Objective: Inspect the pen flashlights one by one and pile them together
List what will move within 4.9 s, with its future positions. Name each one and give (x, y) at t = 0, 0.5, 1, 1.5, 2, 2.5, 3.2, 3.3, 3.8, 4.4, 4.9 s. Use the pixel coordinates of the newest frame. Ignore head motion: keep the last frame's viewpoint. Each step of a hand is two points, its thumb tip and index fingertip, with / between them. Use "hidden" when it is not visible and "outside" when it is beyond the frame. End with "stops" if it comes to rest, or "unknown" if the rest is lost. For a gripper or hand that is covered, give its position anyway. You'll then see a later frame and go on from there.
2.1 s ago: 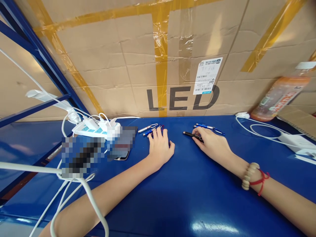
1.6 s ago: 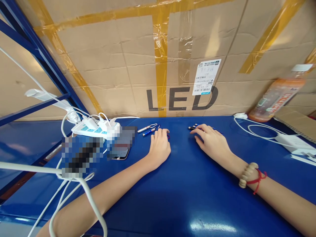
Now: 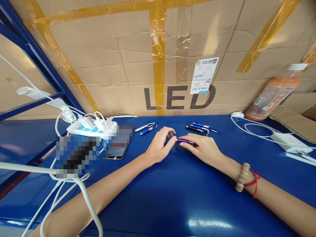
left hand: (175, 136)/(177, 136) (170, 132)/(175, 135) (168, 131)/(173, 136) (170, 132)/(174, 138) (170, 133)/(174, 139) (170, 133)/(175, 139) (171, 133)/(174, 139) (171, 133)/(174, 137) (170, 133)/(174, 135) (172, 135)/(176, 137) (172, 135)/(175, 139)

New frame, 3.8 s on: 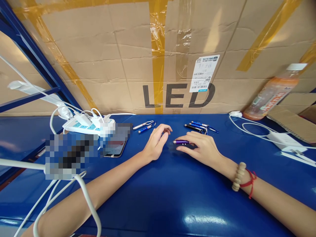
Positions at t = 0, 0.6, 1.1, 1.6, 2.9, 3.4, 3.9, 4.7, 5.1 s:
purple pen flashlight: (182, 142) (182, 141) (181, 140) (180, 139) (181, 142) (179, 140) (181, 141) (180, 134) (187, 132)
left hand: (168, 131)/(173, 133) (171, 134)/(174, 135) (170, 133)/(174, 137) (170, 133)/(173, 137) (167, 130)/(172, 137) (167, 130)/(171, 137) (167, 130)/(172, 137) (159, 130)/(163, 127) (155, 137)/(160, 126)
right hand: (177, 147)/(176, 142) (179, 144)/(176, 140) (180, 143)/(175, 138) (182, 140)/(175, 136) (178, 146)/(175, 141) (181, 140)/(175, 138) (179, 145)/(176, 141) (183, 135)/(177, 132) (191, 133)/(188, 131)

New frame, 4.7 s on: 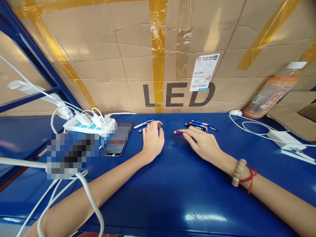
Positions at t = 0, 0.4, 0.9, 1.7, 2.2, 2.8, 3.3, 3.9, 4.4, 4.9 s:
purple pen flashlight: (180, 133) (187, 131) (188, 126) stops
blue pen flashlight: (142, 130) (142, 129) (154, 132) (177, 136) (179, 135) (179, 137) (181, 140) (181, 139) (181, 138) (181, 142)
left hand: (160, 129)/(164, 126) (156, 136)/(161, 125) (152, 137)/(156, 124) (172, 136)/(177, 137) (176, 135)/(176, 135) (178, 139)/(177, 141) (170, 129)/(172, 138) (165, 127)/(171, 137) stops
right hand: (184, 134)/(177, 131) (191, 132)/(189, 130) (198, 131)/(192, 130) (178, 142)/(175, 132) (181, 137)/(179, 134) (180, 137)/(177, 138) (178, 142)/(178, 139) (179, 141)/(178, 138) (179, 140)/(178, 138) (177, 145)/(179, 141)

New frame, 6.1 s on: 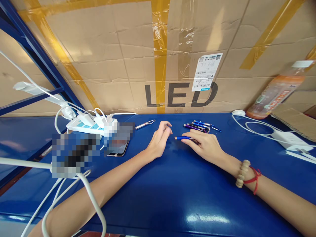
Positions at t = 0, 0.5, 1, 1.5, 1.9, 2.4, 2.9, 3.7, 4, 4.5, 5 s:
blue pen flashlight: (183, 138) (182, 137) (190, 133) (190, 130) stops
silver pen flashlight: (143, 125) (143, 125) (147, 123) (153, 122) (155, 122) (160, 128) (180, 138) (187, 137) (186, 138) stops
left hand: (169, 127)/(172, 127) (164, 126)/(166, 125) (159, 132)/(156, 122) (156, 132)/(154, 124) (158, 131)/(156, 124) (158, 131)/(160, 126) (176, 135)/(178, 134) (169, 126)/(174, 134) (171, 128)/(175, 136) stops
right hand: (183, 139)/(181, 137) (186, 136)/(180, 136) (190, 133)/(189, 130) (193, 131)/(189, 130) (191, 133)/(186, 133) (188, 137)/(183, 136) (181, 141)/(173, 138) (182, 139)/(177, 137) stops

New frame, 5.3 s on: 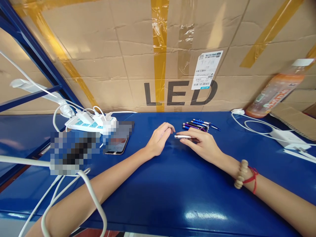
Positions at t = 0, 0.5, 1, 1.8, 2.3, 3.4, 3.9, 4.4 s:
blue pen flashlight: (188, 128) (188, 128) (188, 128) (191, 129) (184, 137) (176, 141) hidden hidden
silver pen flashlight: (183, 136) (183, 138) (183, 137) (191, 132) (184, 141) (178, 145) (170, 132) (162, 131)
bunch of blue pen flashlights: (201, 122) (201, 122) (201, 122) (197, 123) (183, 131) (179, 131) (164, 125) (158, 124)
left hand: (171, 128)/(175, 134) (171, 129)/(175, 135) (170, 127)/(175, 134) (166, 124)/(172, 131) (177, 135)/(180, 129) (187, 148)/(183, 129) (169, 132)/(167, 125) (161, 132)/(158, 123)
right hand: (180, 139)/(176, 136) (179, 142)/(175, 138) (180, 141)/(176, 136) (188, 132)/(195, 116) (179, 142)/(176, 128) (186, 132)/(181, 135) stops

